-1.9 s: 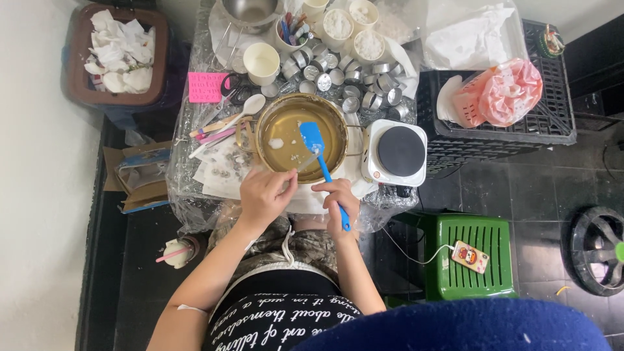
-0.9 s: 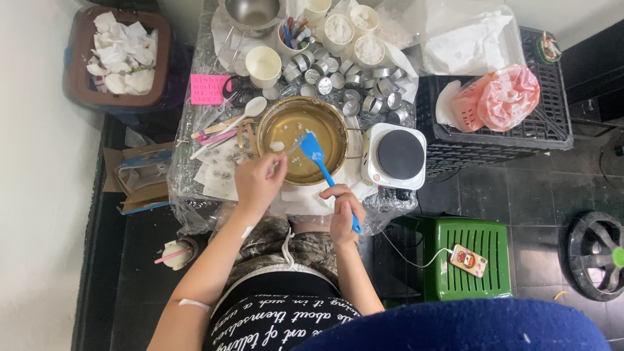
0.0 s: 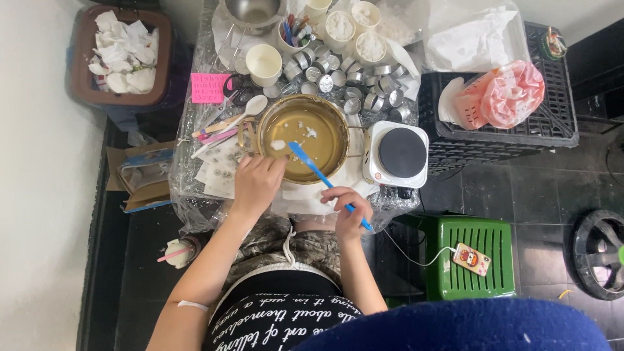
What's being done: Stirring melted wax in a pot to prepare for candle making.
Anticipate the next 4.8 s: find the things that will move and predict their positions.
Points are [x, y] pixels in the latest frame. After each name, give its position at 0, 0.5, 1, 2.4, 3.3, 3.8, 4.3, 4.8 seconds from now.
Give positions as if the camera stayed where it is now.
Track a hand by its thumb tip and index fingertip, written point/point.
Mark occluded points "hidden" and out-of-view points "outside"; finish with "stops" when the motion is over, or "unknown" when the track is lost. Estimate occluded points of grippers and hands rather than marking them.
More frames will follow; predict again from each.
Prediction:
blue silicone spatula: [325, 180] [324, 178] [332, 170] [304, 159] [323, 164] [327, 165] [339, 140] [334, 129]
left hand: [282, 166]/[285, 160] [288, 165]/[284, 165] [288, 166]/[286, 164] [240, 140]/[235, 132] [242, 143]/[236, 137] stops
right hand: [366, 208]/[340, 207] [355, 213]/[332, 210] [347, 196]/[332, 199] [308, 175]/[311, 175] [329, 167]/[328, 171] [332, 171]/[331, 173] [358, 123]/[348, 141] [337, 96]/[337, 116]

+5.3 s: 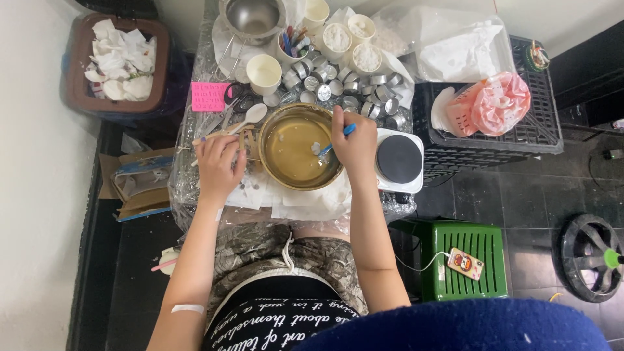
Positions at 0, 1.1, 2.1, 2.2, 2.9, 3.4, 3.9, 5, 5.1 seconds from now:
blue silicone spatula: [334, 142] [320, 133] [337, 177] [316, 173] [331, 178] [309, 167] [325, 175] [327, 158] [337, 150]
right hand: [339, 108]/[342, 129] [317, 102]/[324, 123] [360, 159]/[349, 177] [332, 165]/[328, 180] [350, 163]/[339, 180] [320, 168]/[316, 174] [336, 162]/[329, 175] [338, 153]/[333, 160] [340, 149]/[345, 150]

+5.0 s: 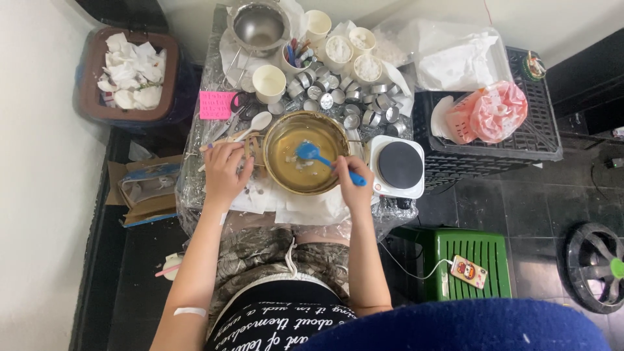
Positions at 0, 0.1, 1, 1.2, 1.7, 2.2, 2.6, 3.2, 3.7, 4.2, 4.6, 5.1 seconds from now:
blue silicone spatula: [330, 164] [339, 156] [322, 135] [319, 131] [352, 131] [341, 111] [314, 98] [284, 125] [298, 124] [284, 138] [313, 152] [315, 168]
left hand: [250, 157]/[245, 151] [253, 159]/[245, 151] [246, 137]/[239, 136] [284, 149]/[281, 147] [270, 147]/[267, 140] [256, 142]/[248, 138] [256, 142]/[247, 140] [254, 142]/[246, 141] [254, 144]/[246, 142] [255, 143]/[247, 144] [258, 144]/[245, 142] [256, 148]/[248, 148]
right hand: [340, 159]/[335, 166] [342, 155]/[347, 157] [319, 139]/[324, 134] [318, 132]/[320, 128] [347, 129]/[354, 124] [341, 100]/[349, 107] [312, 88]/[320, 89] [283, 125]/[283, 121] [295, 124]/[296, 121] [283, 134]/[283, 135] [308, 151]/[306, 154] [317, 170]/[317, 171]

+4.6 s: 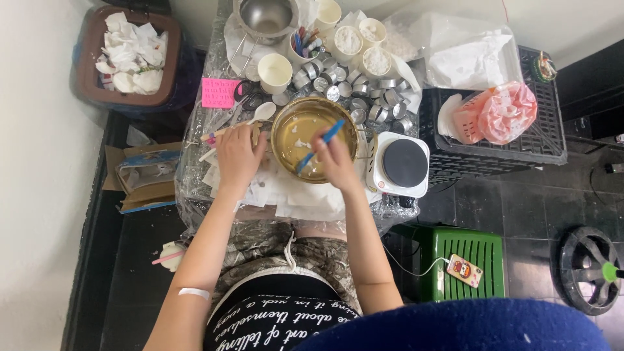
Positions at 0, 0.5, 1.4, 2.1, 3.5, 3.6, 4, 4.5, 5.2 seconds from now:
blue silicone spatula: [320, 145] [321, 162] [330, 173] [342, 156] [337, 151] [330, 161] [334, 163] [343, 156] [340, 150]
left hand: [263, 135]/[250, 132] [261, 139]/[253, 139] [262, 141]/[254, 142] stops
right hand: [315, 144]/[313, 147] [324, 164]/[323, 165] [331, 173]/[330, 177] [353, 154]/[345, 164] [346, 150]/[340, 154] [334, 157]/[332, 164] [338, 156]/[333, 165] [349, 150]/[341, 160] [347, 146]/[339, 151]

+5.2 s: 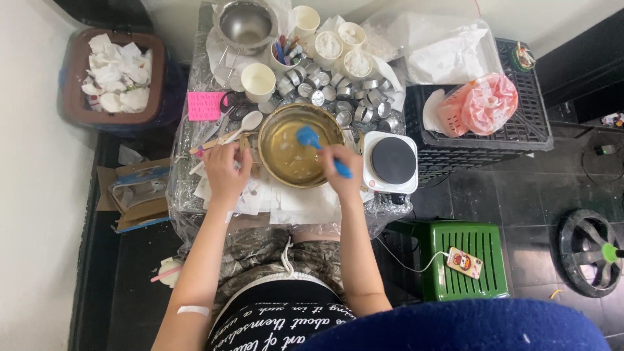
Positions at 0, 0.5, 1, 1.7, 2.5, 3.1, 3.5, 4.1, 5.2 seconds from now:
blue silicone spatula: [324, 151] [318, 163] [338, 156] [334, 153] [321, 169] [313, 156] [317, 161] [323, 155] [340, 137]
right hand: [331, 147]/[323, 153] [320, 158]/[317, 161] [343, 147]/[334, 155] [341, 146]/[334, 155] [320, 164]/[318, 170] [318, 154]/[318, 157] [316, 157]/[316, 161] [329, 148]/[327, 157] [342, 134]/[345, 135]

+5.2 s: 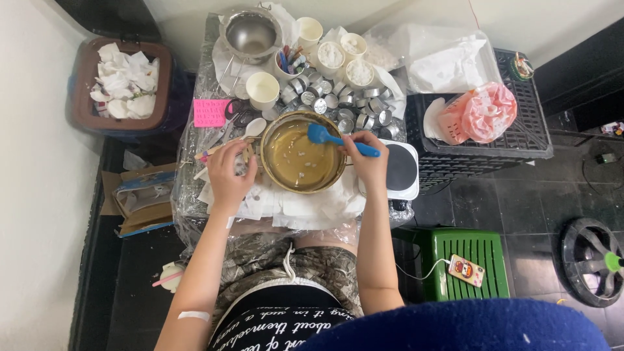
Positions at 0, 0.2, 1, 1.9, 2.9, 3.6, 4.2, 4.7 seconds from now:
blue silicone spatula: [342, 142] [344, 144] [346, 134] [336, 114] [299, 141] [306, 105] [291, 142] [337, 122]
left hand: [253, 157]/[244, 147] [255, 156]/[242, 142] [259, 162]/[255, 143] [252, 162]/[243, 134] [250, 163]/[244, 135] [250, 162]/[244, 134] [250, 163]/[241, 130] [250, 164]/[244, 136]
right hand: [345, 139]/[347, 141] [345, 147]/[349, 141] [351, 124]/[349, 123] [337, 108]/[342, 108] [297, 144]/[297, 139] [306, 98]/[311, 97] [287, 145]/[288, 140] [333, 122]/[336, 119]

